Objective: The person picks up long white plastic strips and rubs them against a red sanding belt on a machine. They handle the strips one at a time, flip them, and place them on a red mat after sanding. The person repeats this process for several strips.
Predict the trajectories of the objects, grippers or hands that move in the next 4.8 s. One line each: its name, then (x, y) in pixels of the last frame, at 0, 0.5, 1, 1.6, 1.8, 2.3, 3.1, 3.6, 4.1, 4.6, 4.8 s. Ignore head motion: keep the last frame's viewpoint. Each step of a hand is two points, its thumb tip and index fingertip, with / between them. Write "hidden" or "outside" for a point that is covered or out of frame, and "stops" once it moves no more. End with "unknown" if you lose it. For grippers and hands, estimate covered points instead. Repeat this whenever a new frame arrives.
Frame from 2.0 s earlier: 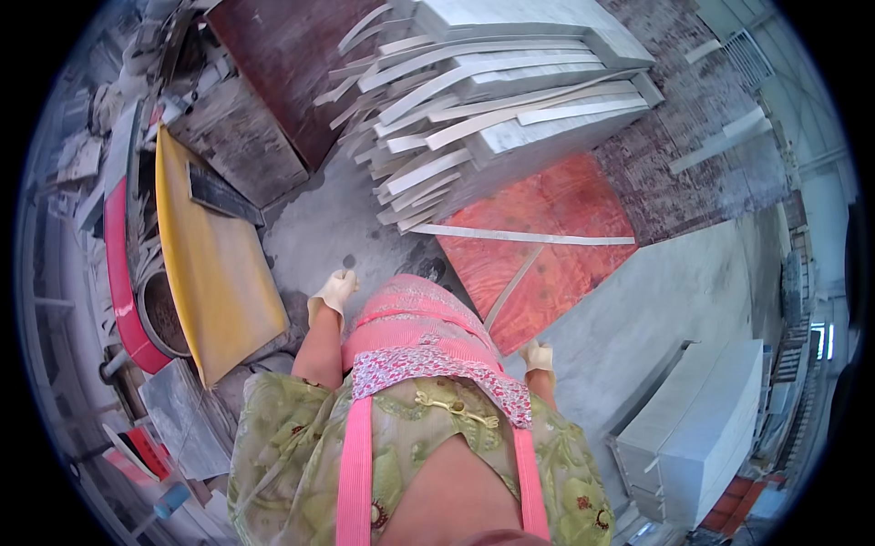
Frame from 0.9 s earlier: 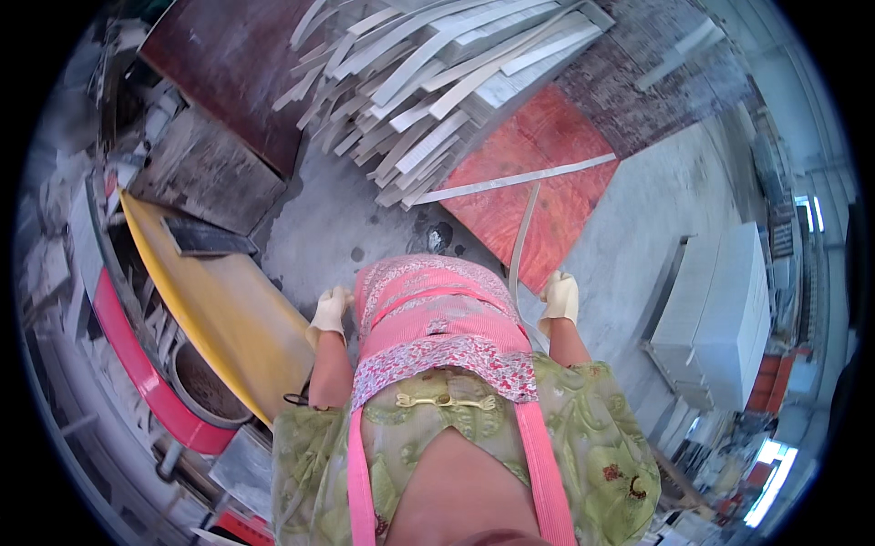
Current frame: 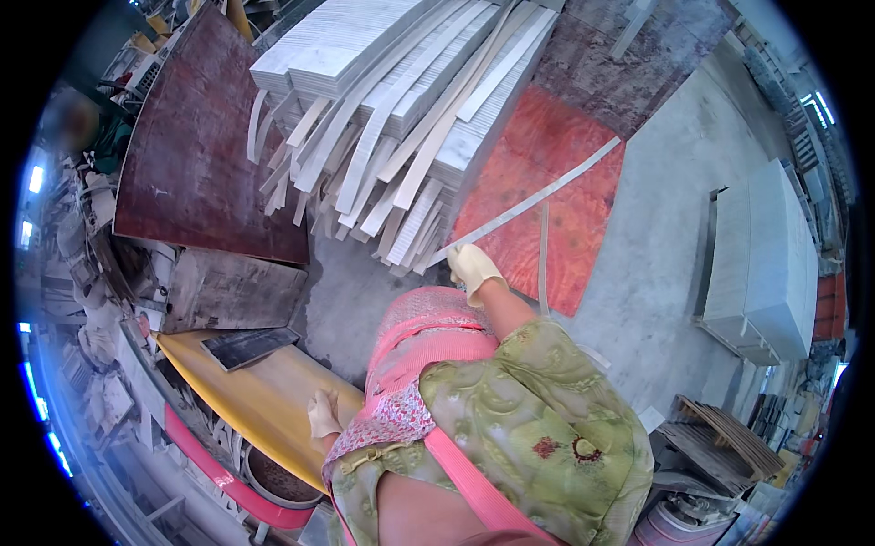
long white plastic strip: (530, 202) (530, 202) (530, 202) (499, 222) (512, 220) (502, 193) (492, 190) stops
long off-white plastic strip: (543, 259) (543, 259) (543, 259) (548, 266) (555, 257) (558, 240) (556, 231) (551, 230) (549, 203) (487, 214) (493, 207)
left hand: (320, 389)/(327, 391) (333, 354)/(339, 356) (439, 281)/(432, 267) (438, 268)/(430, 261) (444, 279)/(439, 272) (446, 306)/(435, 305) (422, 300)/(414, 298) (451, 284)/(436, 276) (501, 289)/(506, 296) (462, 300)/(463, 310) (462, 288)/(466, 297)
right hand: (452, 256)/(455, 267) (511, 293)/(511, 290) (566, 346)/(566, 350) (546, 338)/(547, 344) (546, 338)/(546, 346) (543, 309)/(540, 313) (542, 284)/(538, 287) (542, 269)/(538, 270) (548, 187)/(547, 178) (515, 213)/(518, 216) (514, 251)/(513, 252)

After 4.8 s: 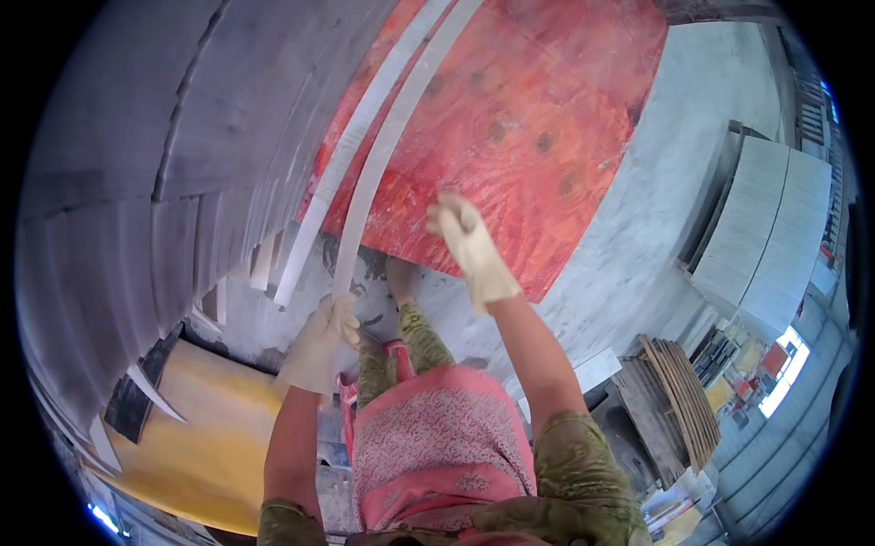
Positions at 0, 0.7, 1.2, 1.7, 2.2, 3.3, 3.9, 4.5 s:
long white plastic strip: (373, 96) (373, 96) (373, 96) (373, 96) (377, 102) (368, 120) (381, 88) (375, 88)
long off-white plastic strip: (394, 120) (426, 86) (408, 104) (410, 96) (403, 102) (385, 136) (397, 110) (402, 114)
left hand: (342, 303)/(354, 303) (381, 211)/(394, 223) (390, 201)/(401, 210) (372, 188)/(342, 148) (381, 153)/(367, 122) (297, 274)/(277, 268) (314, 239)/(312, 234) (306, 243)/(288, 225)
right hand: (442, 211)/(442, 199) (473, 274)/(467, 265) (467, 270)/(461, 261) (453, 196)/(469, 160) (391, 116)/(394, 79) (377, 259)/(374, 268) (347, 246)/(342, 253) (365, 256)/(360, 256)

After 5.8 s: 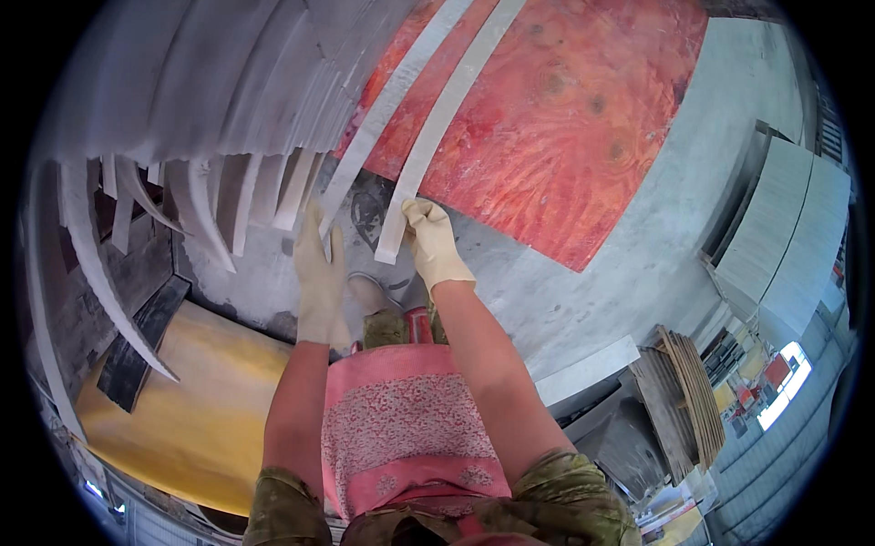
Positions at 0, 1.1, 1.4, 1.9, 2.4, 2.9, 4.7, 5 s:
long off-white plastic strip: (455, 89) (482, 19) (482, 19) (482, 19) (482, 19) (482, 19) hidden hidden
stack of small marble tiles: hidden hidden hidden hidden hidden hidden (177, 492) (159, 496)
left hand: (332, 227)/(312, 199) (314, 348)/(313, 331) (257, 389)/(258, 367) (244, 398)/(251, 385) (265, 431)/(270, 417) (238, 500)/(235, 479) (178, 500)/(176, 487) (154, 503)/(158, 482)
right hand: (405, 202)/(404, 209) (487, 301)/(484, 294) (519, 342)/(513, 330) (556, 320)/(550, 310) (542, 281)/(536, 278) (429, 250)/(440, 255) (153, 484)/(144, 479) (152, 501)/(148, 489)

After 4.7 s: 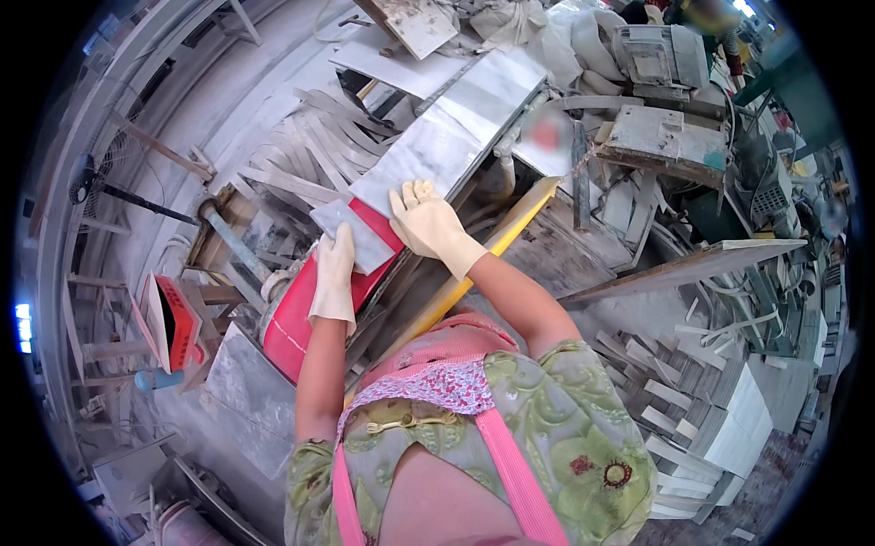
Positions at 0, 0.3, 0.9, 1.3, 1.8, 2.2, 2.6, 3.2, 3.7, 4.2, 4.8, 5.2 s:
stack of small marble tiles: (354, 235) (372, 207) (385, 180) (389, 184) (410, 157) (411, 152) (413, 151) (416, 150) (406, 154) (411, 155) (408, 156) (410, 148)
small white marble tile: hidden hidden hidden hidden hidden hidden hidden (488, 94) (466, 97) hidden hidden hidden
small white marble tile: hidden hidden hidden hidden hidden hidden hidden hidden (497, 80) (497, 80) (472, 96) hidden
left hand: (343, 227)/(352, 225) (366, 184)/(374, 200) (387, 167)/(379, 178) (400, 172)/(368, 172) (432, 146)/(380, 152) (430, 144)/(382, 146) (432, 139)/(378, 138) (434, 136)/(378, 135) (432, 143)/(378, 141) (432, 150)/(371, 141) (429, 151)/(371, 142) (428, 142)/(371, 139)
right hand: (396, 220)/(399, 191) (384, 205)/(392, 198) (402, 173)/(404, 176) (428, 163)/(435, 148) (441, 150)/(457, 117) (453, 123)/(453, 127) (459, 132)/(469, 104) (449, 125)/(453, 115) (486, 94)/(485, 102) (471, 105)/(481, 86) (492, 88)/(488, 103) (442, 150)/(440, 157)

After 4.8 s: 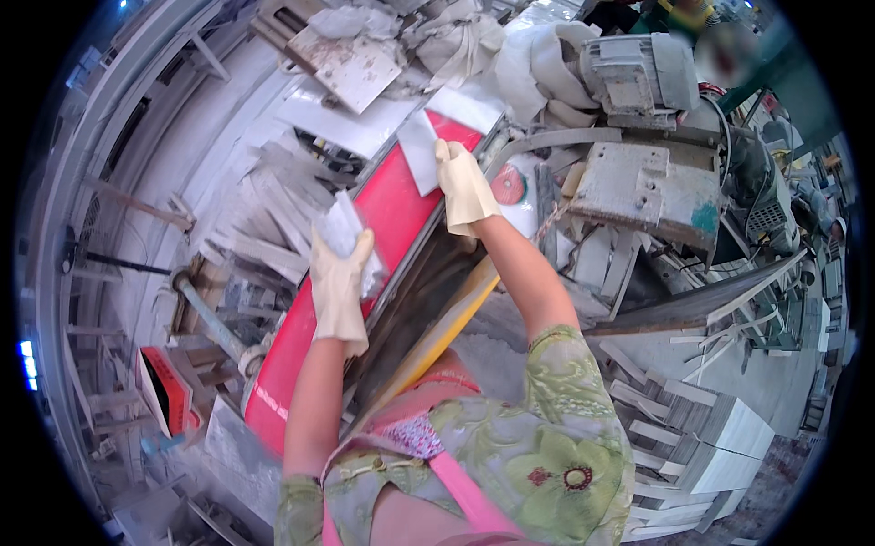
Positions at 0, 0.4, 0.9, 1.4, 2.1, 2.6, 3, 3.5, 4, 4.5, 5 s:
stack of small marble tiles: (350, 240) (350, 232) (350, 231) (306, 331) (307, 329) (302, 342) (297, 340) (324, 377) (482, 514) outside outside
left hand: (369, 236)/(312, 224) (369, 224)/(315, 219) (375, 241)/(325, 221) (308, 354)/(261, 305) (283, 350)/(263, 333) (287, 351)/(264, 334) (283, 355)/(259, 338) (275, 354)/(270, 330) (284, 328)/(279, 311) (526, 529)/(522, 520) outside
right hand: (441, 142)/(441, 156) (378, 242)/(383, 239) (355, 281)/(364, 251) (356, 299)/(341, 294) (312, 325)/(308, 275) (331, 351)/(298, 319) (328, 352)/(296, 321) (345, 401)/(340, 368) (463, 521)/(486, 520) outside outside

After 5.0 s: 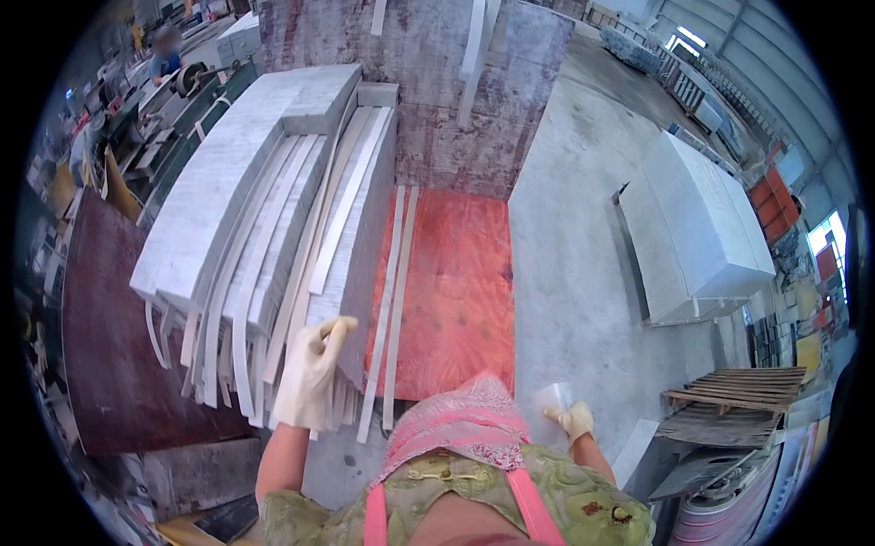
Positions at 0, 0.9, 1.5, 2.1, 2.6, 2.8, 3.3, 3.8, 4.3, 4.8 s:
long white plastic strip: (474, 38) (474, 38) (474, 38) outside outside outside (374, 60) (389, 350) (420, 380) (382, 387)
stack of small marble tiles: (554, 404) (540, 278) (557, 259) (557, 267) (557, 262) (561, 263) (555, 242) (529, 192) (520, 186) (481, 212)
left hand: (343, 327)/(350, 328) (476, 30)/(440, 17) (490, 14)/outside (478, 2)/(466, 9) outside/(472, 8) outside/(467, 1) outside (386, 268)/(390, 286) (392, 323)/(404, 331) (373, 285)/(385, 292)
right hand: (547, 413)/(569, 408) (534, 276)/(552, 283) (551, 251)/(569, 267) (552, 261)/(569, 276) (554, 258)/(570, 273) (553, 260)/(571, 273) (552, 242)/(571, 251) (526, 194)/(542, 194) (515, 187)/(529, 177) (479, 215)/(488, 205)

